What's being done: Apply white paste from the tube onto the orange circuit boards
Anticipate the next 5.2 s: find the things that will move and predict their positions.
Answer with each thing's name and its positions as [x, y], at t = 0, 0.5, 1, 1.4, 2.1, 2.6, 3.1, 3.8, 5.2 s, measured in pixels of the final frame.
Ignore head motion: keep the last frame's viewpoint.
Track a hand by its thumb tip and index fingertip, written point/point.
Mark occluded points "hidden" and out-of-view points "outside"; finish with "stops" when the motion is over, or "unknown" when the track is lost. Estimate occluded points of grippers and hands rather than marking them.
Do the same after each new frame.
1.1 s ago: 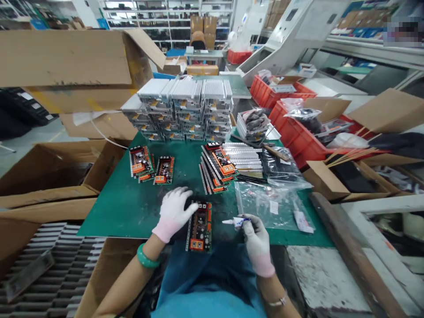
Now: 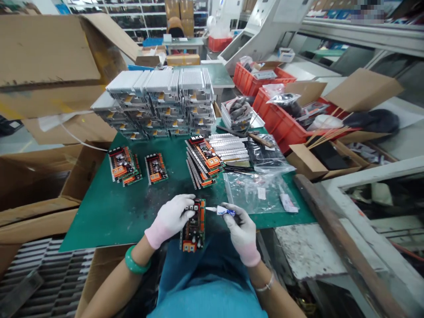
white and blue paste tube: [221, 211] [222, 220] [225, 216] [212, 216] [203, 212] [210, 210] [213, 220] [223, 220] [231, 225]
orange circuit board: [193, 226] [200, 239] [201, 237] [195, 221] [196, 225] [196, 224] [199, 223] [197, 217] [194, 214]
left hand: [192, 209]/[194, 206] [197, 227]/[200, 226] [198, 225]/[200, 223] [190, 209]/[189, 200] [195, 227]/[192, 208] [196, 226]/[192, 209] [203, 252]/[200, 218] [200, 239]/[199, 218] [198, 237]/[191, 232]
right hand: [225, 213]/[225, 206] [228, 224]/[225, 219] [228, 218]/[227, 212] [216, 217]/[214, 213] [202, 211]/[198, 211] [214, 212]/[211, 207] [215, 220]/[212, 217] [226, 224]/[224, 216] [233, 225]/[233, 221]

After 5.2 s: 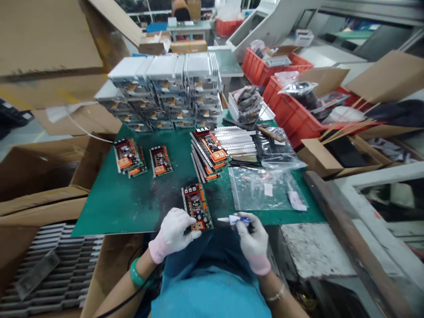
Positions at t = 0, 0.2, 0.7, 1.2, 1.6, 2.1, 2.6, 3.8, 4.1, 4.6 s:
white and blue paste tube: [235, 220] [237, 206] [229, 198] [235, 202] [233, 205] [220, 217] [224, 205] [211, 211] [219, 220] [215, 220]
orange circuit board: [197, 208] [173, 174] [166, 165] [160, 157] stops
orange circuit board: [211, 146] [211, 146] [211, 146] [208, 149] [196, 230] [198, 236] [198, 219] stops
left hand: [201, 230]/[194, 225] [173, 193]/[169, 189] [179, 155]/[171, 144] [196, 133]/[194, 132] [190, 211]/[195, 208] [197, 226]/[200, 221] [193, 205]/[193, 200] [199, 224]/[196, 205] [202, 245]/[201, 212] [201, 253]/[200, 216]
right hand: [237, 220]/[237, 216] [239, 206]/[241, 200] [237, 200]/[233, 194] [245, 200]/[236, 195] [236, 205]/[235, 201] [224, 219]/[222, 216] [226, 207]/[225, 199] [213, 213]/[209, 210] [222, 221]/[218, 217] [213, 219]/[213, 217]

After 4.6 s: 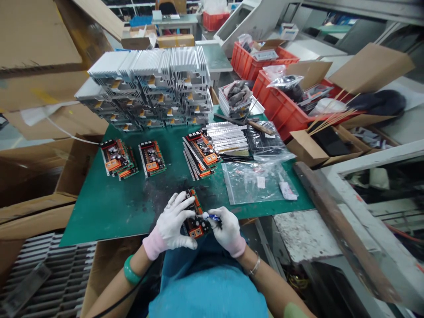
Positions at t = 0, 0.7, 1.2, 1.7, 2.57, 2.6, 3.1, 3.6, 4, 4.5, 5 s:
white and blue paste tube: [210, 217] [219, 233] [225, 224] [231, 197] [224, 200] [225, 200] [233, 200] [220, 215] [223, 213] [214, 222] [224, 214]
orange circuit board: [195, 216] [191, 211] [192, 209] [165, 173] [147, 153] stops
orange circuit board: [202, 148] [202, 148] [202, 148] [202, 148] [201, 152] [201, 152] [194, 228] [197, 239] [199, 239] [198, 232] [199, 235]
left hand: [198, 251]/[195, 215] [201, 236]/[194, 233] [197, 234]/[190, 229] [166, 195]/[160, 191] [195, 137]/[192, 136] [194, 136]/[192, 136] [190, 210]/[194, 207] [194, 229]/[198, 224] [195, 230]/[199, 225] [194, 225]/[198, 222] [196, 229]/[198, 223]
right hand: [209, 216]/[208, 214] [222, 235]/[220, 232] [228, 225]/[226, 223] [231, 200]/[232, 196] [231, 200]/[229, 197] [232, 199]/[229, 197] [235, 201]/[235, 195] [223, 216]/[220, 214] [226, 214]/[223, 213] [218, 220]/[214, 219] [226, 217]/[223, 214]

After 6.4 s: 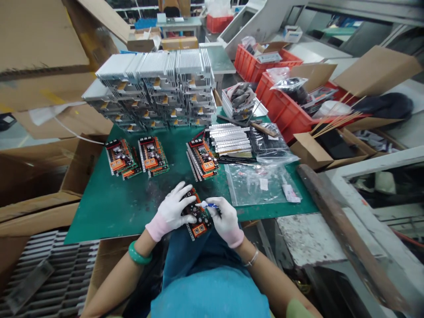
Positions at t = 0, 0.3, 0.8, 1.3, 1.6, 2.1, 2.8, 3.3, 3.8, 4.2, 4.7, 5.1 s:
white and blue paste tube: [207, 205] [202, 205] [202, 202] [213, 211] [211, 211] [222, 210] [228, 223] [225, 225] [230, 202] [229, 197] [226, 201] [238, 201]
orange circuit board: [196, 216] [196, 216] [197, 216] [199, 216] [198, 215] [196, 212] [194, 210] [191, 207] [115, 156] [115, 153] [120, 150] [120, 150]
orange circuit board: [203, 155] [203, 155] [203, 155] [203, 155] [203, 155] [203, 155] [203, 155] [203, 155] [203, 155] [203, 155] [202, 159] [194, 210]
left hand: [196, 218]/[194, 198] [197, 220]/[193, 201] [196, 218]/[192, 201] [204, 243]/[201, 211] [204, 241]/[200, 210] [204, 243]/[198, 213] [202, 232]/[194, 230] [200, 233]/[192, 231] [112, 174]/[109, 170] [131, 160]/[119, 152] [198, 143]/[196, 142] [191, 194]/[195, 189]
right hand: [210, 206]/[206, 203] [202, 203]/[200, 203] [204, 202]/[200, 201] [216, 212]/[213, 210] [211, 212]/[209, 210] [224, 212]/[221, 207] [229, 223]/[227, 221] [226, 224]/[225, 223] [230, 201]/[231, 198] [230, 200]/[229, 195] [233, 200]/[229, 197] [240, 201]/[237, 196]

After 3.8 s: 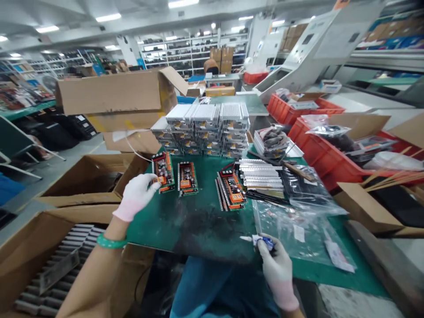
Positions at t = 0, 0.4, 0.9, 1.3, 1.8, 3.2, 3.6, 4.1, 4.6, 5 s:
white and blue paste tube: [258, 240] [258, 234] [254, 238] [269, 241] [249, 246] [234, 237] [228, 234] [237, 234] [240, 246] [238, 243]
orange circuit board: [231, 186] [231, 186] [233, 187] [221, 236] [219, 261] [220, 246] [219, 245] [220, 244] [224, 244] [223, 242]
left hand: [161, 184]/[158, 181] [176, 176]/[169, 168] [231, 171]/[229, 171] [221, 218]/[225, 215] [220, 247]/[225, 248] [219, 252]/[221, 227] [219, 252]/[219, 227] [220, 250]/[218, 228] [227, 281]/[225, 240] [223, 282]/[221, 241]
right hand: [260, 239]/[260, 236] [259, 237]/[258, 232] [262, 239]/[258, 234] [271, 242]/[268, 236] [252, 247]/[248, 244] [234, 237]/[229, 232] [228, 232]/[224, 230] [238, 235]/[235, 230] [241, 245]/[237, 242] [238, 242]/[234, 240]

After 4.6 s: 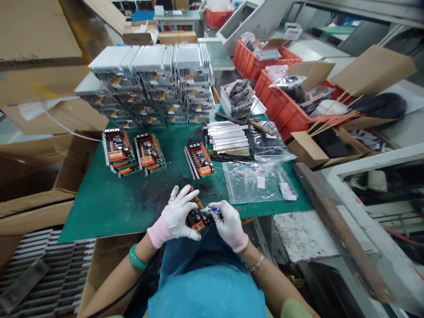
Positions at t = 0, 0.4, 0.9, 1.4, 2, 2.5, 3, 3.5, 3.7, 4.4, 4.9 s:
white and blue paste tube: [211, 210] [210, 209] [225, 218] [221, 227] [223, 223] [232, 199] [230, 196] [237, 198] [241, 197] [223, 223] [223, 214]
orange circuit board: [197, 213] [195, 211] [194, 211] [193, 208] [194, 210] [150, 152] [142, 146] stops
orange circuit board: [199, 160] [199, 160] [199, 160] [199, 160] [199, 160] [199, 160] [199, 160] [198, 166] [196, 208] [197, 235] [196, 231]
left hand: [202, 244]/[198, 209] [199, 245]/[194, 211] [201, 239]/[196, 212] [201, 229]/[195, 228] [201, 232]/[195, 230] [153, 171]/[148, 168] [187, 164]/[184, 150] [191, 154]/[192, 149] [193, 189]/[196, 186] [195, 224]/[199, 222] [194, 221]/[199, 217]
right hand: [212, 209]/[208, 208] [209, 207]/[205, 207] [225, 218]/[222, 213] [222, 225]/[218, 224] [222, 222]/[219, 220] [231, 197]/[231, 196] [231, 196]/[231, 193] [236, 195]/[236, 199] [240, 193]/[241, 197] [214, 219]/[211, 219] [216, 212]/[215, 213]

